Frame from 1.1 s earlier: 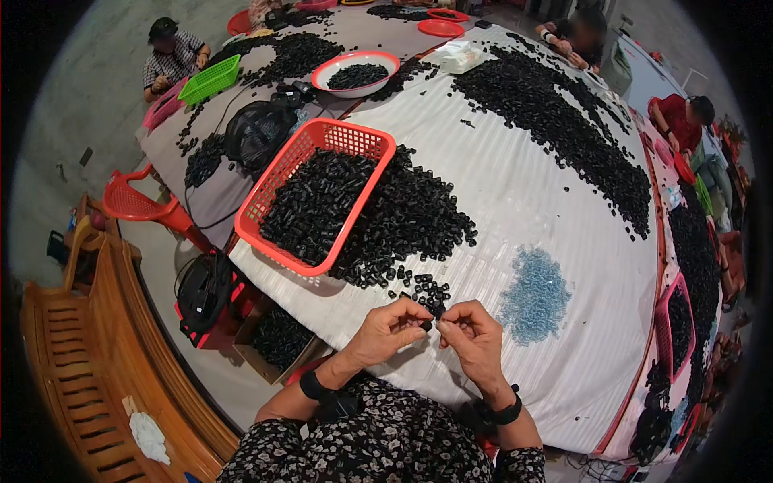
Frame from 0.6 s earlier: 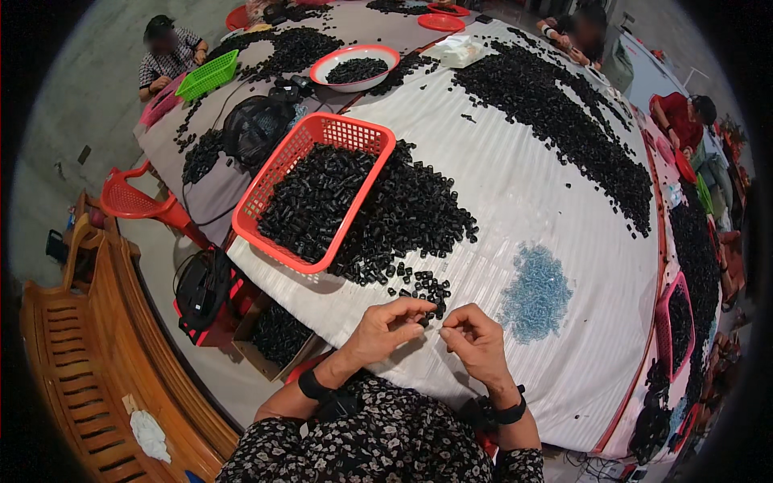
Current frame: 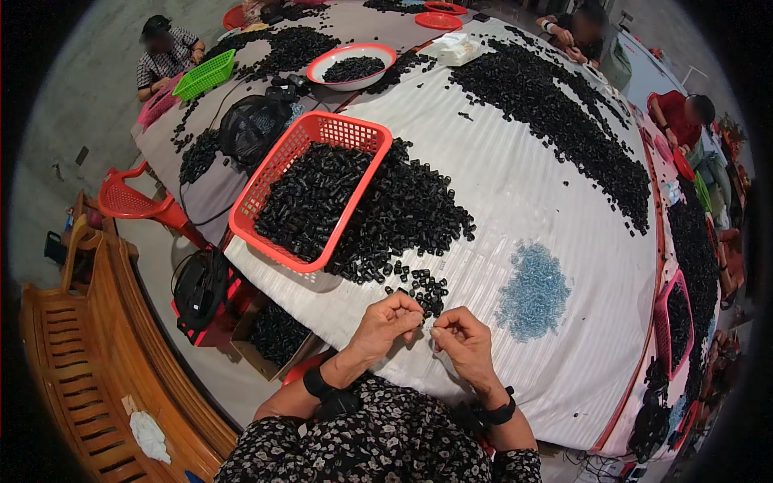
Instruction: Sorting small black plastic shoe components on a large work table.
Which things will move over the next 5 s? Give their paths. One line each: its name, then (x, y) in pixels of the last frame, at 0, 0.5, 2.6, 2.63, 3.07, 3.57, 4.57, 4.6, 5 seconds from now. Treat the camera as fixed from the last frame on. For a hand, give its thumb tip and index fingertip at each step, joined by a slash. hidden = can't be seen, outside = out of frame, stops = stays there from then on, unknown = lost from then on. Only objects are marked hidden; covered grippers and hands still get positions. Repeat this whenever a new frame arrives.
small black plastic piece: (420, 321) (429, 342) (438, 326) (426, 326) (398, 324) (398, 322) (335, 240) (330, 235) hidden
left hand: (419, 316)/(420, 313) (423, 338)/(422, 338) (432, 328)/(432, 326) (425, 328)/(425, 326) (421, 321)/(413, 325) (416, 318)/(407, 324) (350, 247)/(338, 240) (342, 238)/(329, 233) (313, 223)/(296, 204)
right hand: (434, 330)/(437, 326) (434, 342)/(440, 341) (444, 328)/(446, 325) (436, 328)/(439, 325) (418, 336)/(419, 319) (413, 330)/(413, 319) (504, 293)/(505, 291) (503, 292)/(505, 290) (494, 291)/(498, 292)

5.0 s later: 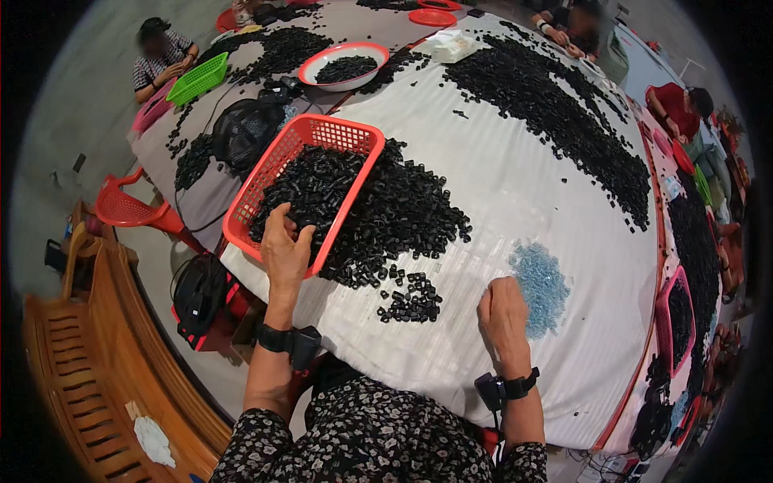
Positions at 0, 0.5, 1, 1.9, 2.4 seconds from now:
small black plastic piece: hidden hidden hidden (419, 267) (431, 314)
tiny translucent blue insert: hidden hidden hidden (473, 301) (446, 309)
left hand: (308, 227)/(291, 208) (295, 231)/(287, 223) (410, 279)/(421, 276) (420, 275)/(421, 263) (429, 317)/(434, 308)
right hand: (493, 293)/(496, 293) (483, 299)/(487, 301) (485, 301)/(487, 298) (475, 304)/(478, 302) (452, 310)/(452, 302)

